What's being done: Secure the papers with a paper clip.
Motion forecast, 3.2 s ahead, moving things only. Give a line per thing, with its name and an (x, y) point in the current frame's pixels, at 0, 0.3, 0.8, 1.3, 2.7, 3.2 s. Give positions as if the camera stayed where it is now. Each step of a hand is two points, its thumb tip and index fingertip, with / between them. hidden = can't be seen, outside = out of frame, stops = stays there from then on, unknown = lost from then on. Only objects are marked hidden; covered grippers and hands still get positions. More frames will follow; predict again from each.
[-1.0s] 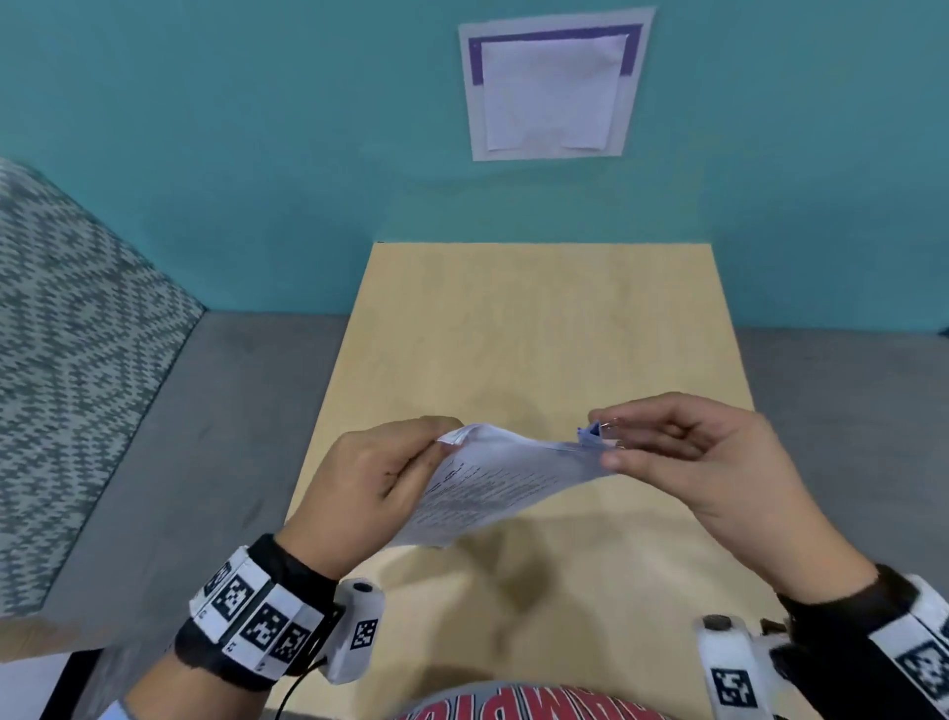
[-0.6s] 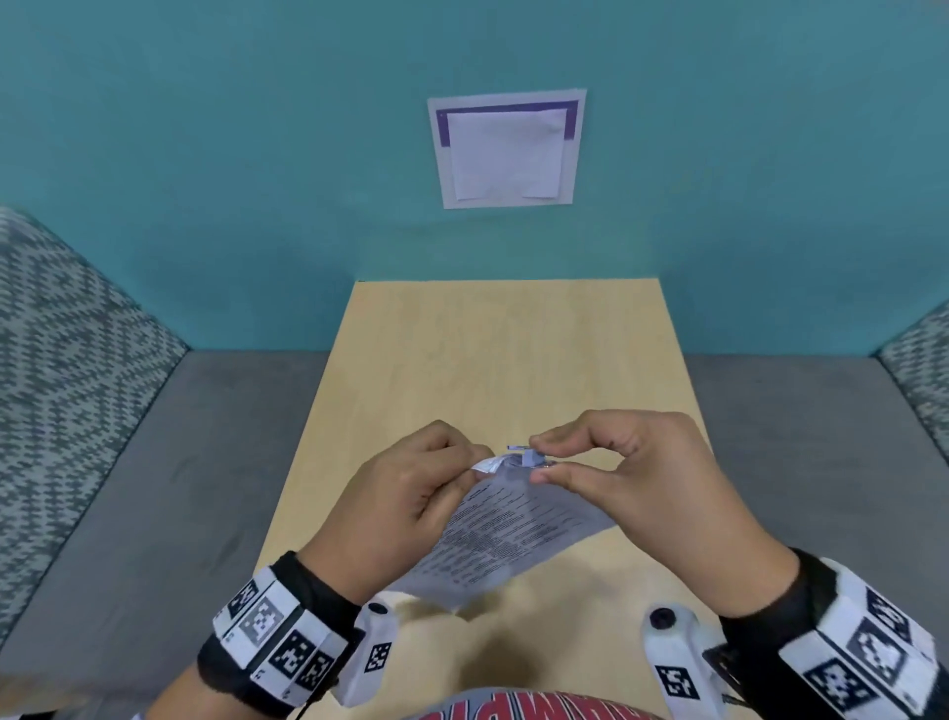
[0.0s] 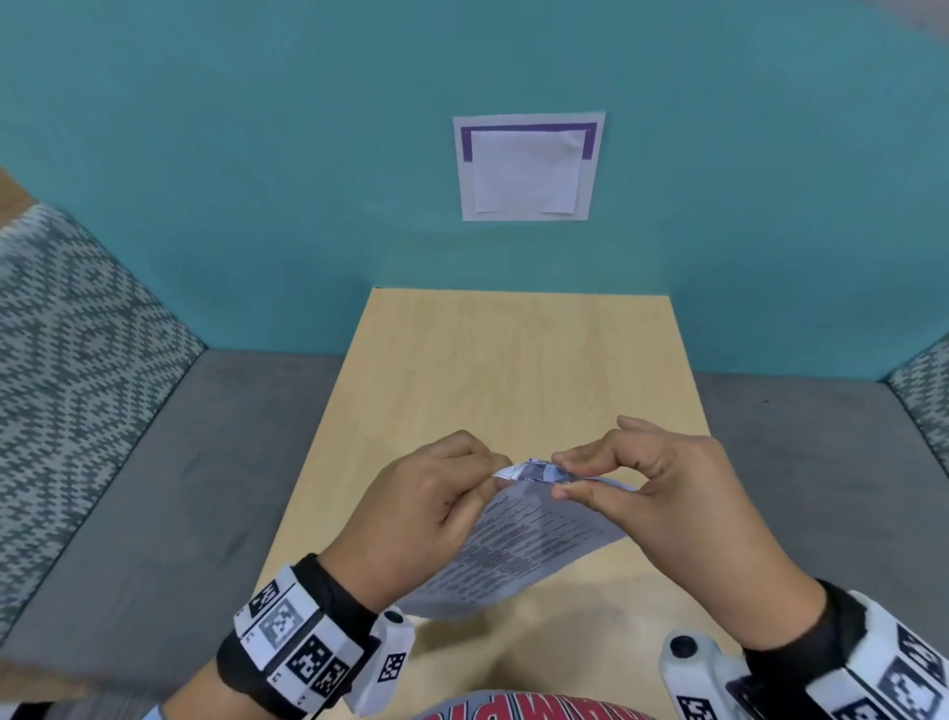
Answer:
stack of printed papers: (512, 542) (513, 534) (506, 548) (546, 519) (540, 531) (526, 513)
small blue binder clip: (550, 472) (553, 473) (541, 471) (543, 470) (557, 402) (482, 390)
left hand: (490, 476)/(516, 478) (491, 479)/(517, 476) (493, 477)/(522, 469) (528, 489)/(549, 448) (483, 487)/(502, 469) (471, 493)/(474, 481)
right hand: (556, 494)/(572, 490) (553, 490)/(569, 487) (543, 497)/(549, 462) (545, 481)/(539, 477) (597, 447)/(600, 412) (581, 499)/(571, 476)

